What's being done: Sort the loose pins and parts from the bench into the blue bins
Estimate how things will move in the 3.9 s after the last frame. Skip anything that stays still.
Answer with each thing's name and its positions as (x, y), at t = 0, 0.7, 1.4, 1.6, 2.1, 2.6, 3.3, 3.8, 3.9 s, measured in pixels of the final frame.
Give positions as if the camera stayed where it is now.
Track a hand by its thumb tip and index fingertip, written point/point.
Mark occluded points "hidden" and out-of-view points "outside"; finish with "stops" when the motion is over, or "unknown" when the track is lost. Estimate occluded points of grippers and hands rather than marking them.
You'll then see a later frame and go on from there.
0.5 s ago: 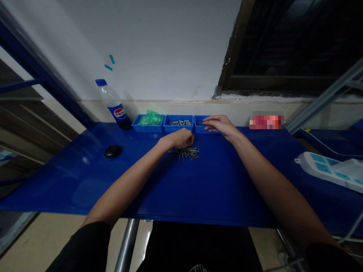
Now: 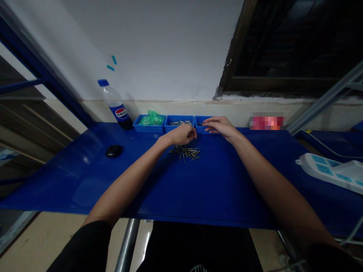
left hand: (190, 138)/(196, 139) (196, 127)/(198, 127) (190, 140)/(193, 136) (187, 147)/(191, 146) (186, 145)/(194, 146) (190, 136)/(197, 135) (195, 126)/(196, 124) stops

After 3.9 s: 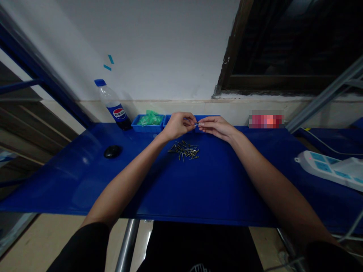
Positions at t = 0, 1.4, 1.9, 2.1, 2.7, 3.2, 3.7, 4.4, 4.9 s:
thin metal pin: hidden hidden hidden hidden hidden hidden hidden (189, 141) (195, 130)
left hand: (195, 127)/(196, 125) (175, 144)/(183, 144) (174, 142)/(181, 145) (175, 142)/(181, 144) (189, 134)/(191, 134) (190, 131)/(192, 132) (173, 143)/(181, 145) (184, 141)/(186, 140) (193, 133)/(194, 132)
right hand: (199, 125)/(199, 123) (204, 121)/(203, 119) (203, 122)/(203, 120) (204, 122)/(203, 120) (196, 126)/(196, 127) (196, 128)/(197, 127) (203, 120)/(203, 116) (202, 123)/(200, 120) (195, 128)/(195, 129)

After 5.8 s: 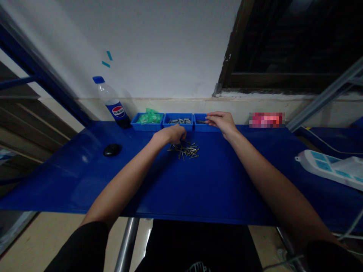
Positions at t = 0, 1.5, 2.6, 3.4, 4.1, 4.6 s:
left hand: (176, 142)/(183, 140) (196, 145)/(200, 142) (187, 139)/(196, 137) (198, 127)/(195, 126) (183, 136)/(187, 136) (176, 135)/(181, 135)
right hand: (207, 118)/(206, 116) (205, 119)/(205, 115) (201, 122)/(200, 122) (197, 126)/(197, 124) (198, 129)/(198, 128) (201, 122)/(201, 121)

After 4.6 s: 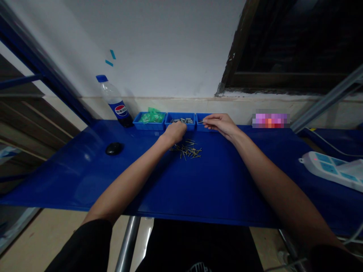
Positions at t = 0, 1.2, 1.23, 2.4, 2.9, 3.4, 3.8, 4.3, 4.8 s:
thin metal pin: hidden hidden hidden hidden (196, 129) (196, 132) (195, 132) (197, 132) (202, 121)
left hand: (178, 134)/(183, 135) (197, 131)/(196, 129) (196, 131)/(196, 129) (185, 140)/(193, 140) (194, 130)/(197, 124) (193, 132)/(196, 126) (193, 132)/(196, 127) (195, 132)/(196, 126) (187, 142)/(192, 142)
right hand: (203, 122)/(203, 121) (199, 129)/(198, 126) (199, 128)/(198, 126) (202, 122)/(203, 119) (198, 126)/(198, 126) (197, 132)/(196, 131) (197, 134)/(195, 132) (198, 131)/(197, 129) (204, 121)/(203, 117)

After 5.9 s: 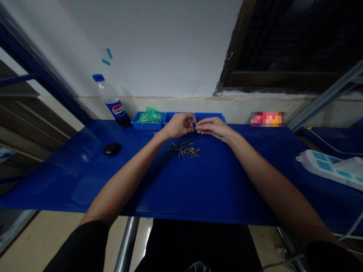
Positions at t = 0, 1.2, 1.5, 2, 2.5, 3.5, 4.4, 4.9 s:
thin metal pin: hidden hidden (190, 130) (194, 130) (202, 121) hidden hidden hidden
left hand: (193, 131)/(195, 125) (184, 136)/(192, 132) (188, 130)/(194, 123) (192, 131)/(196, 123) (177, 145)/(183, 139) (190, 131)/(192, 130) (185, 144)/(189, 139) (180, 148)/(189, 145)
right hand: (197, 129)/(196, 127) (200, 122)/(200, 121) (196, 124)/(196, 126) (196, 129)/(196, 128) (203, 120)/(202, 117) (197, 123)/(197, 124) (201, 122)/(201, 119) (201, 122)/(201, 120)

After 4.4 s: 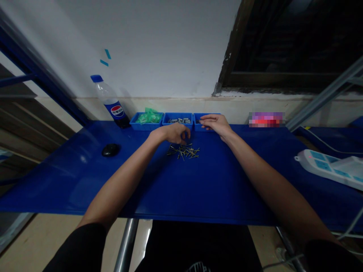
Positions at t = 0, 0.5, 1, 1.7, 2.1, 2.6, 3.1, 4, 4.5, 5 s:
thin metal pin: hidden hidden hidden (192, 132) (193, 131) (201, 122) hidden hidden hidden hidden
thin metal pin: hidden hidden hidden hidden hidden hidden hidden (193, 129) (200, 122) hidden
left hand: (184, 145)/(189, 140) (179, 148)/(188, 145) (177, 146)/(185, 145) (187, 134)/(191, 129) (190, 132)/(192, 124) (179, 146)/(184, 144) (178, 142)/(185, 143) (192, 130)/(193, 125) (178, 148)/(182, 142) (180, 141)/(185, 137)
right hand: (200, 122)/(200, 120) (200, 123)/(200, 121) (200, 123)/(199, 121) (198, 124)/(197, 124) (195, 130)/(195, 128) (201, 121)/(202, 120) (201, 122)/(200, 121) (195, 128)/(195, 128) (201, 119)/(202, 118) (194, 129)/(195, 129)

